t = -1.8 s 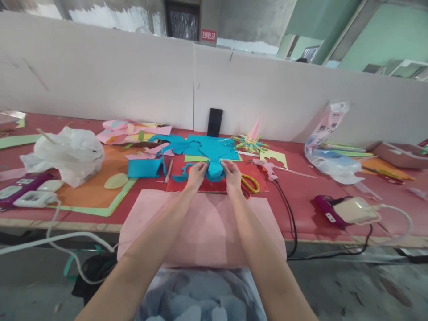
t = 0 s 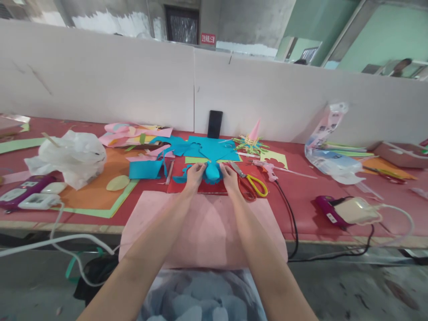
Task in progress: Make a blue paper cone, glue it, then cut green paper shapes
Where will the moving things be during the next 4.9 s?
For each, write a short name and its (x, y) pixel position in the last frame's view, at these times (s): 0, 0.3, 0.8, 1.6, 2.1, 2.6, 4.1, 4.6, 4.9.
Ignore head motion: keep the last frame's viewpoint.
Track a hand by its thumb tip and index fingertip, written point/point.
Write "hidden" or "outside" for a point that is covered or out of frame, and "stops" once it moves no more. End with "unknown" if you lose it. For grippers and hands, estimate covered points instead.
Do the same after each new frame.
blue paper cone: (213, 172) (212, 169) (214, 169) (213, 168) (217, 168) (213, 163) (208, 160) (209, 160) (209, 164)
right hand: (220, 165)/(216, 169) (219, 167)/(219, 165) (223, 165)/(220, 163) (221, 166)/(219, 169) (225, 165)/(221, 169) (225, 164)/(220, 167) (216, 168)/(213, 171) (219, 167)/(215, 173) (236, 173)/(238, 172)

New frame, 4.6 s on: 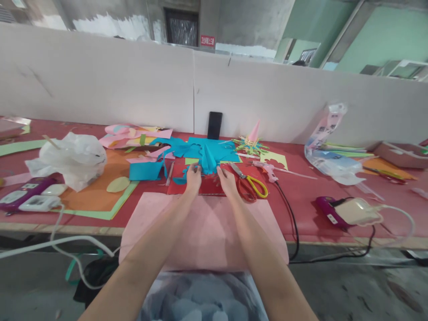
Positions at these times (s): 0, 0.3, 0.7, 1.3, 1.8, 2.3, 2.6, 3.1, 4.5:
blue paper cone: (209, 161) (209, 165) (213, 166) (212, 165) (212, 165) (214, 173) (219, 171) (215, 174) (218, 171)
yellow-handled scissors: (251, 183) (249, 182) (247, 179) (230, 156) (217, 155) (222, 156) stops
left hand: (200, 166)/(200, 164) (201, 167)/(203, 165) (204, 167)/(205, 167) (203, 167)/(204, 167) (203, 167)/(205, 166) (207, 167)/(208, 170) (201, 168)/(204, 166) (205, 173)/(209, 168) (197, 163)/(199, 159)
right hand: (219, 168)/(215, 175) (236, 174)/(238, 174) (246, 186)/(253, 184) (231, 164)/(236, 164) (226, 150)/(222, 162) (222, 168)/(220, 171) (225, 171)/(224, 172) (223, 175)/(223, 174) (220, 168)/(222, 164)

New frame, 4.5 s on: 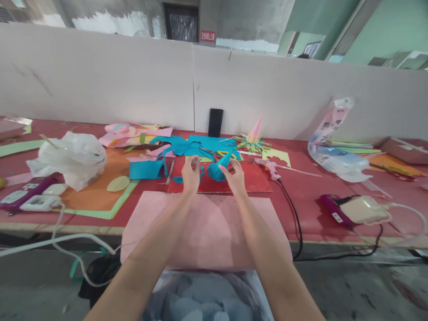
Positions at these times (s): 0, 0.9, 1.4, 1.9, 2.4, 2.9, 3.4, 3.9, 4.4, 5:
blue scalloped paper ring: (199, 172) (199, 172) (200, 167) (201, 163) (218, 138) (224, 142) (224, 142) (224, 146) (220, 177) (219, 182)
right hand: (220, 167)/(223, 163) (229, 163)/(225, 164) (229, 163)/(225, 165) unknown

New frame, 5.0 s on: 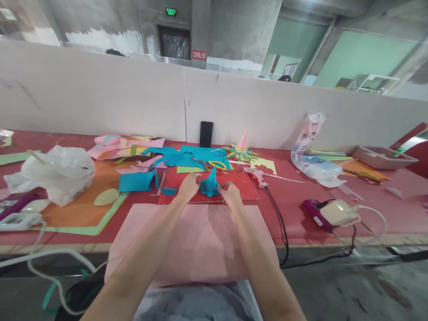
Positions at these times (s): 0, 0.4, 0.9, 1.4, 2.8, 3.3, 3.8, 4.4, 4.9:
pink hot glue gun: (257, 176) (257, 176) (257, 176) (257, 176) (239, 169) (239, 178) (237, 178) (239, 181) (238, 184)
left hand: (200, 181)/(202, 176) (211, 191)/(207, 180) unknown
right hand: (219, 187)/(221, 188) (219, 190)/(217, 184) (219, 192)/(219, 187) (237, 186)/(235, 181) (235, 178)/(244, 177) (235, 185)/(245, 182) (233, 186)/(243, 183) (237, 190)/(246, 187) (237, 193)/(246, 188)

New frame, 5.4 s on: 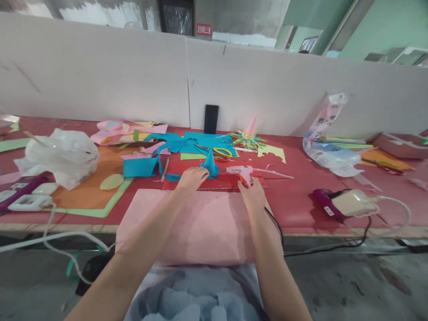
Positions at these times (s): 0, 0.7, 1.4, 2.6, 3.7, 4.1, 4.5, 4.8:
pink hot glue gun: (243, 172) (233, 172) (240, 172) (234, 173) (242, 173) (246, 172) (249, 171) (250, 170)
left hand: (209, 174)/(209, 175) (208, 174)/(208, 175) (211, 175)/(210, 177) (209, 175)/(210, 176) (210, 177)/(212, 178) (210, 175)/(211, 174) (209, 155)/(207, 149) (214, 151)/(212, 150)
right hand: (241, 182)/(250, 177) (235, 182)/(241, 176) (239, 183)/(247, 177) (237, 184)/(242, 178) (241, 183)/(250, 178) (243, 182)/(252, 178) (246, 181)/(254, 178) (246, 180)/(255, 178)

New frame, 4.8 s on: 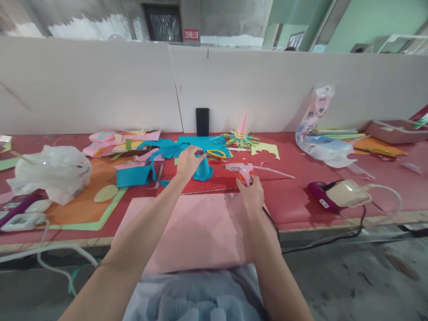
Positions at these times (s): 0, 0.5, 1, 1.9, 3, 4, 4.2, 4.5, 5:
pink hot glue gun: (243, 169) (238, 170) (236, 170) (235, 170) (235, 172) (232, 171) stops
left hand: (206, 154)/(203, 153) (199, 159)/(199, 154) (204, 183)/(204, 177) (205, 181)/(204, 175) (210, 174)/(199, 160) (210, 171)/(200, 161) stops
right hand: (240, 180)/(249, 176) (236, 180)/(245, 175) (235, 181)/(244, 176) (234, 182)/(243, 175) (236, 182)/(244, 176) (234, 181)/(241, 175) (232, 181)/(239, 174) stops

